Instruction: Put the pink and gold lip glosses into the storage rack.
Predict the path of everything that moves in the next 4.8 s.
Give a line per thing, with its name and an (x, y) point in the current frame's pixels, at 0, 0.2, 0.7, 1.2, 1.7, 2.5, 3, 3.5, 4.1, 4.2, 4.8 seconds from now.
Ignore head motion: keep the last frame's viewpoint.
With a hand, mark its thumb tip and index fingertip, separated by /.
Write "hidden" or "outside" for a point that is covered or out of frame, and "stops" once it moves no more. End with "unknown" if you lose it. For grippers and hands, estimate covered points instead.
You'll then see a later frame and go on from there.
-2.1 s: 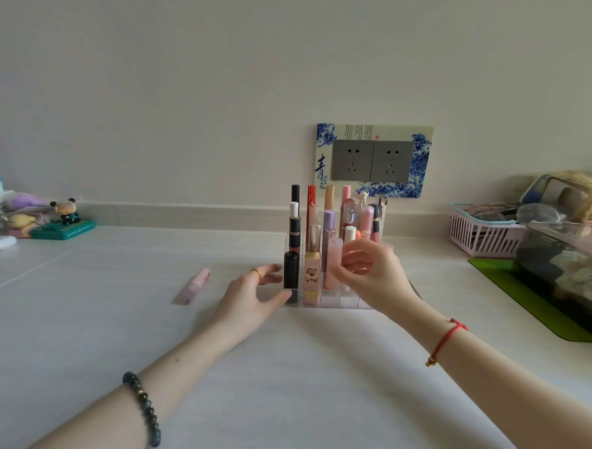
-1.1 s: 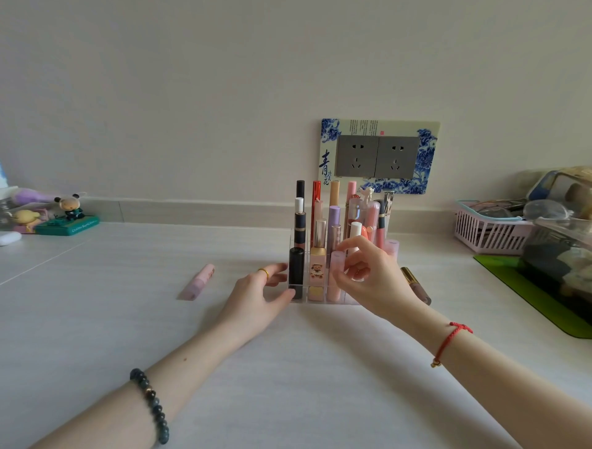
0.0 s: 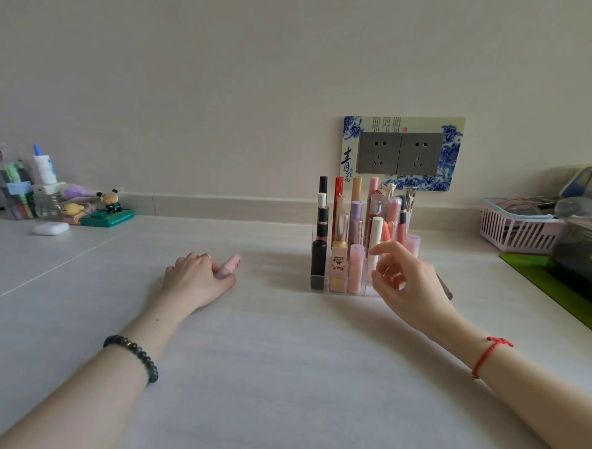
frosted pink lip gloss with printed pattern: (228, 268) (229, 264) (295, 244) (347, 265) (378, 247) (374, 270) stops
brown lip gloss with gold cap: (445, 288) (445, 288) (445, 288) (445, 288) (445, 288) (445, 288) (445, 288) (445, 288) (444, 280) (445, 280) (442, 234)
left hand: (233, 264)/(217, 274) (235, 257)/(221, 267) (297, 235)/(290, 235) (350, 269)/(349, 251) (318, 277)/(302, 243) (316, 280)/(312, 253) (316, 280)/(311, 253) (323, 284)/(313, 252) (323, 286)/(314, 255) stops
right hand: (374, 273)/(368, 255) (376, 274)/(370, 259) (360, 275)/(358, 254) (341, 277)/(348, 257) (370, 256)/(381, 224) (370, 259)/(371, 247) (386, 243)/(389, 227) (434, 253)/(440, 239) (427, 275)/(435, 260) (426, 275)/(437, 261) (434, 232)/(443, 205)

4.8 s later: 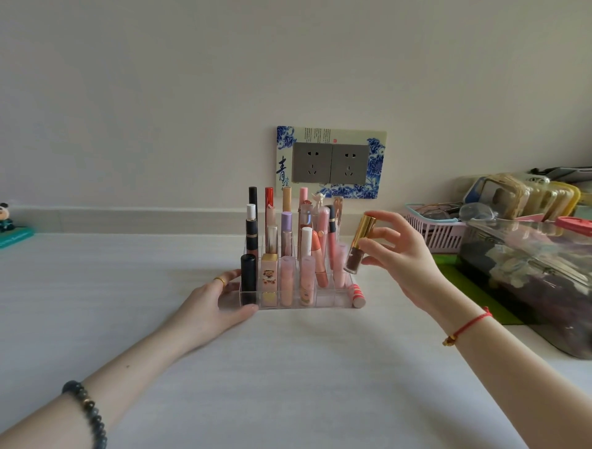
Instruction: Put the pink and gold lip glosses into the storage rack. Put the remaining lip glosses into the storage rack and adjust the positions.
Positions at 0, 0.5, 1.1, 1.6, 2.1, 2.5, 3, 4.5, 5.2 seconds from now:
brown lip gloss with gold cap: (359, 243) (332, 261) (326, 278) stops
red striped lip gloss with white cap: (355, 293) (355, 293) (355, 293) (355, 293) (358, 295) (367, 295) (376, 246) (344, 278) (344, 278)
right hand: (357, 241)/(363, 214) (331, 255)/(334, 235) (322, 274)/(325, 255) (361, 239)/(367, 222) (344, 273)/(349, 266) (348, 277)/(354, 269) (369, 241)/(374, 222) (338, 271)/(345, 250) (344, 213)/(338, 201)

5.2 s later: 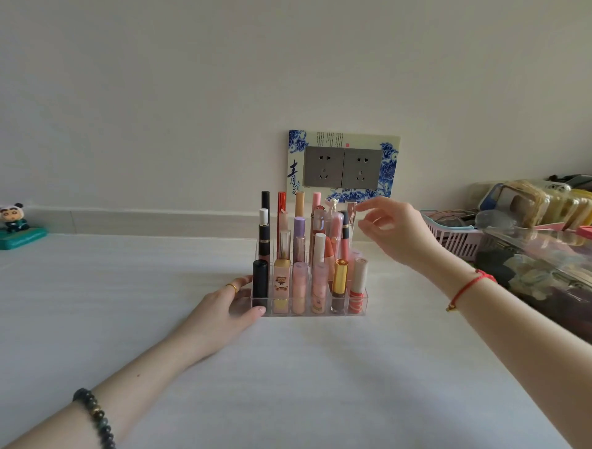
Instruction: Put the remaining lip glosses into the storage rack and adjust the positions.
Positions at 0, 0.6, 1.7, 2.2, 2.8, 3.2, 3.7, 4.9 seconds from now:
right hand: (359, 219)/(353, 207) (353, 219)/(344, 213) (350, 218)/(347, 211) (340, 219)/(328, 215) (334, 243)/(326, 235) (335, 244)/(332, 240) (335, 244)/(332, 237) (352, 252)/(345, 248)

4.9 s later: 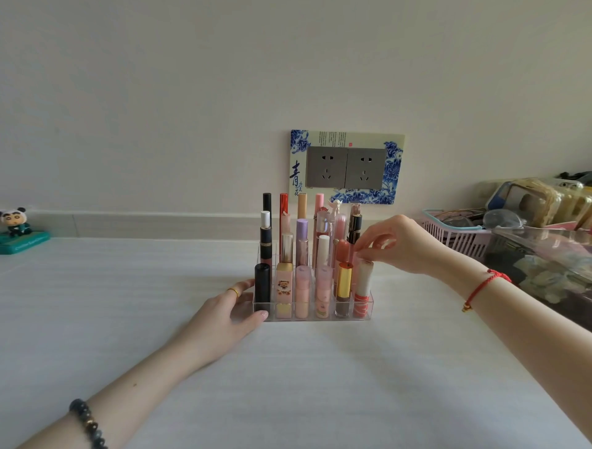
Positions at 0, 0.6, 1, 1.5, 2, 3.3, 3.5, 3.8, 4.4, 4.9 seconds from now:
left hand: (264, 308)/(257, 275) (264, 308)/(259, 274) (265, 309)/(258, 276) (265, 308)/(259, 277) (265, 309)/(259, 276) (266, 309)/(259, 275) (266, 309)/(258, 276) (263, 290)/(255, 265) stops
right hand: (357, 255)/(349, 251) (362, 266)/(359, 259) (363, 272)/(356, 261) (316, 262)/(305, 252) (284, 271)/(276, 262) (299, 242)/(292, 239) (299, 236)/(292, 233) (299, 254)/(291, 248) (295, 268)/(289, 263) (297, 268)/(289, 263)

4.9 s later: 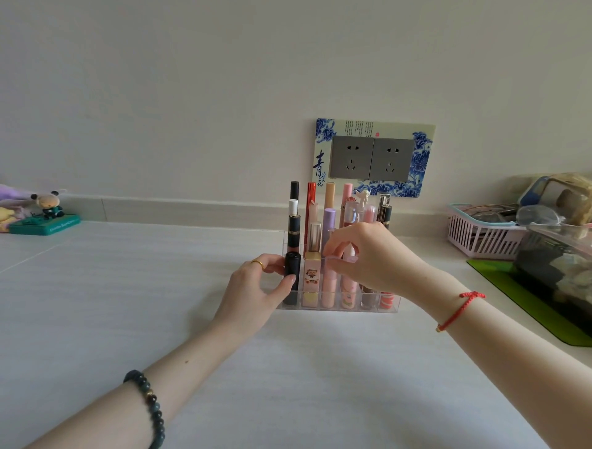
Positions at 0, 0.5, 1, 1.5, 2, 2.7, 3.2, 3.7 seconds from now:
left hand: (292, 275)/(292, 266) (292, 274)/(292, 265) (289, 272)/(288, 258) (287, 271)/(285, 257) (287, 271)/(285, 258) (302, 287)/(272, 245) (303, 296)/(283, 262) (301, 294)/(285, 265)
right hand: (325, 258)/(317, 252) (323, 252)/(317, 246) (317, 222)/(309, 216) (306, 223)/(299, 220) (305, 223)/(300, 220) (308, 258)/(302, 246) (306, 259)/(300, 250) (331, 244)/(321, 236)

